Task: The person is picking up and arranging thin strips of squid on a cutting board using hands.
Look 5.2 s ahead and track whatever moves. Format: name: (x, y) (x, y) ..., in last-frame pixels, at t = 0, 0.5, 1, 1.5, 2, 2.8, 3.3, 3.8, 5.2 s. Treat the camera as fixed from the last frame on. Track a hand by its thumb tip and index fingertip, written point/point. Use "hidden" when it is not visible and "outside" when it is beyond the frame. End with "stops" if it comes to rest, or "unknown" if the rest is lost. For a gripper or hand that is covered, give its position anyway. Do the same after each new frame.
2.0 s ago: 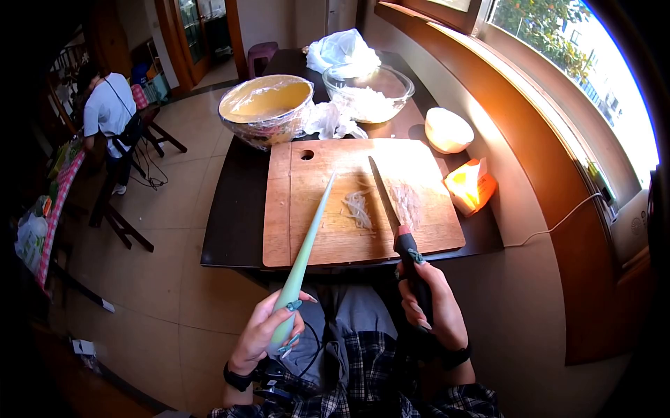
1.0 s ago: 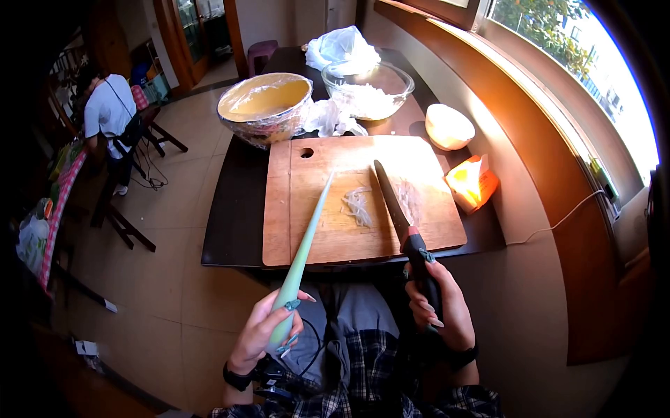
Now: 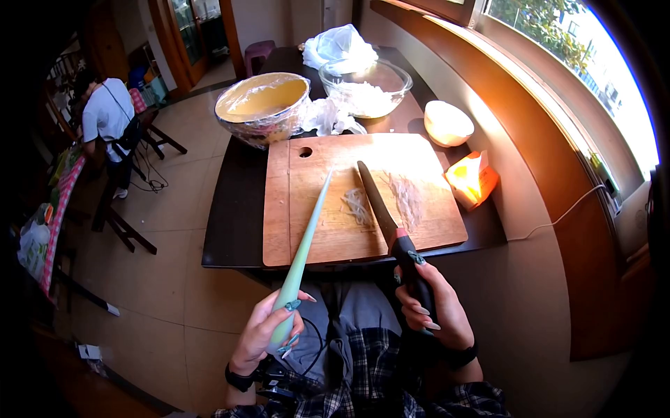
kitchen knife with black and red handle: (399, 236) (406, 226) (419, 235) (402, 233) (415, 229) (412, 236) (402, 230) (397, 230) (405, 229)
right hand: (420, 258)/(396, 274) (433, 244)/(410, 263) (443, 254)/(419, 271) (429, 250)/(403, 269) (438, 248)/(417, 267) (434, 254)/(411, 271) (424, 250)/(401, 266) (419, 249)/(396, 265) (432, 247)/(410, 265)

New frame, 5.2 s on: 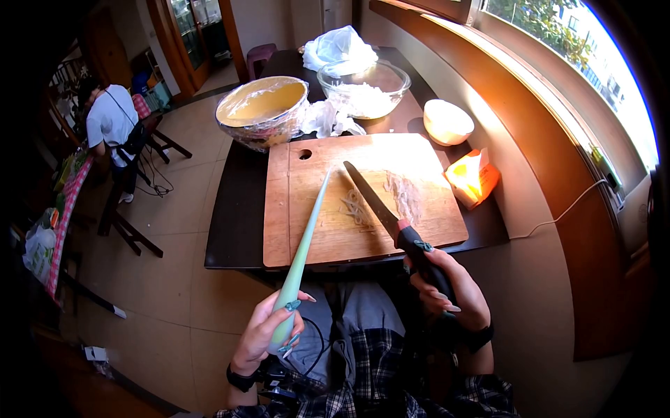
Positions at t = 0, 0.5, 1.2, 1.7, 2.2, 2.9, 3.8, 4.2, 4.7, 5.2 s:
mint green silicone spatula: (300, 257) hidden hidden (300, 259) (302, 265) (336, 266) (328, 263) (338, 263) (323, 258) (332, 254)
kitchen knife with black and red handle: (402, 229) (413, 227) (411, 231) (403, 237) (422, 235) (413, 242) (409, 230) (423, 237) (425, 246) (431, 251)
right hand: (429, 246)/(407, 265) (439, 243)/(414, 260) (439, 248)/(419, 269) (430, 254)/(409, 273) (447, 255)/(425, 273) (435, 265)/(415, 280) (432, 248)/(411, 266) (445, 259)/(420, 273) (448, 266)/(427, 283) (456, 275)/(433, 287)

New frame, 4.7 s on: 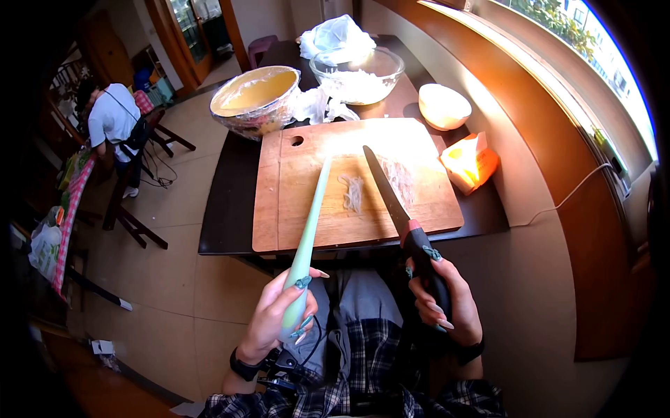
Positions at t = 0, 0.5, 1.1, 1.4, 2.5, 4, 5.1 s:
mint green silicone spatula: (307, 242) (315, 238) (320, 268) (319, 262) (286, 248) (288, 250) (279, 223)
kitchen knife with black and red handle: (411, 230) (418, 236) (423, 229) (417, 235) (384, 248) (418, 255) (432, 229)
left hand: (302, 279)/(319, 273) (310, 274)/(327, 268) (296, 328)/(317, 318) (301, 318)/(318, 311) (271, 308)/(293, 300) (275, 305)/(294, 298) (279, 274)/(268, 251)
right hand: (436, 252)/(413, 270) (444, 262)/(420, 274) (449, 258)/(424, 262) (443, 268)/(417, 268) (412, 268)/(396, 286) (451, 271)/(438, 286) (457, 250)/(436, 266)

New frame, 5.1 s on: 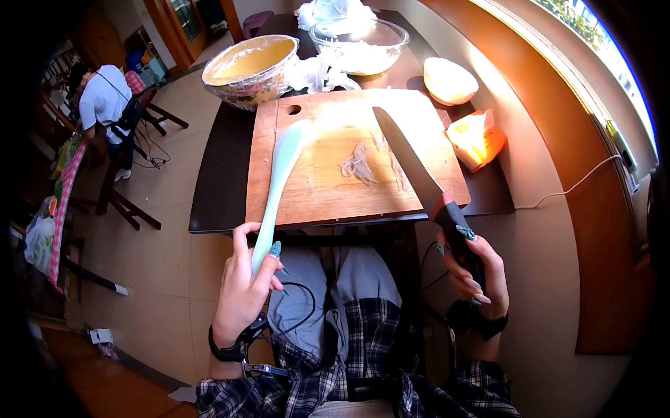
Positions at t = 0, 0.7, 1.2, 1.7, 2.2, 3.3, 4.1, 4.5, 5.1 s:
kitchen knife with black and red handle: (443, 205) (452, 218) (452, 216) (458, 216) (459, 218) (457, 227) (439, 212) (430, 195) (412, 199)
left hand: (274, 253)/(262, 227) (356, 268)/(359, 257) (356, 264)/(359, 256) (355, 265)/(358, 260) (355, 263)/(355, 262) (307, 61)/(308, 60) (313, 74)/(309, 70) (255, 241)/(248, 233) (272, 244)/(293, 237)
right hand: (469, 229)/(445, 246) (480, 247)/(453, 260) (480, 245)/(453, 256) (486, 245)/(457, 256) (486, 248)/(458, 259) (482, 257)/(459, 266) (463, 238)/(446, 252) (461, 217)/(452, 238) (439, 226)/(431, 245)

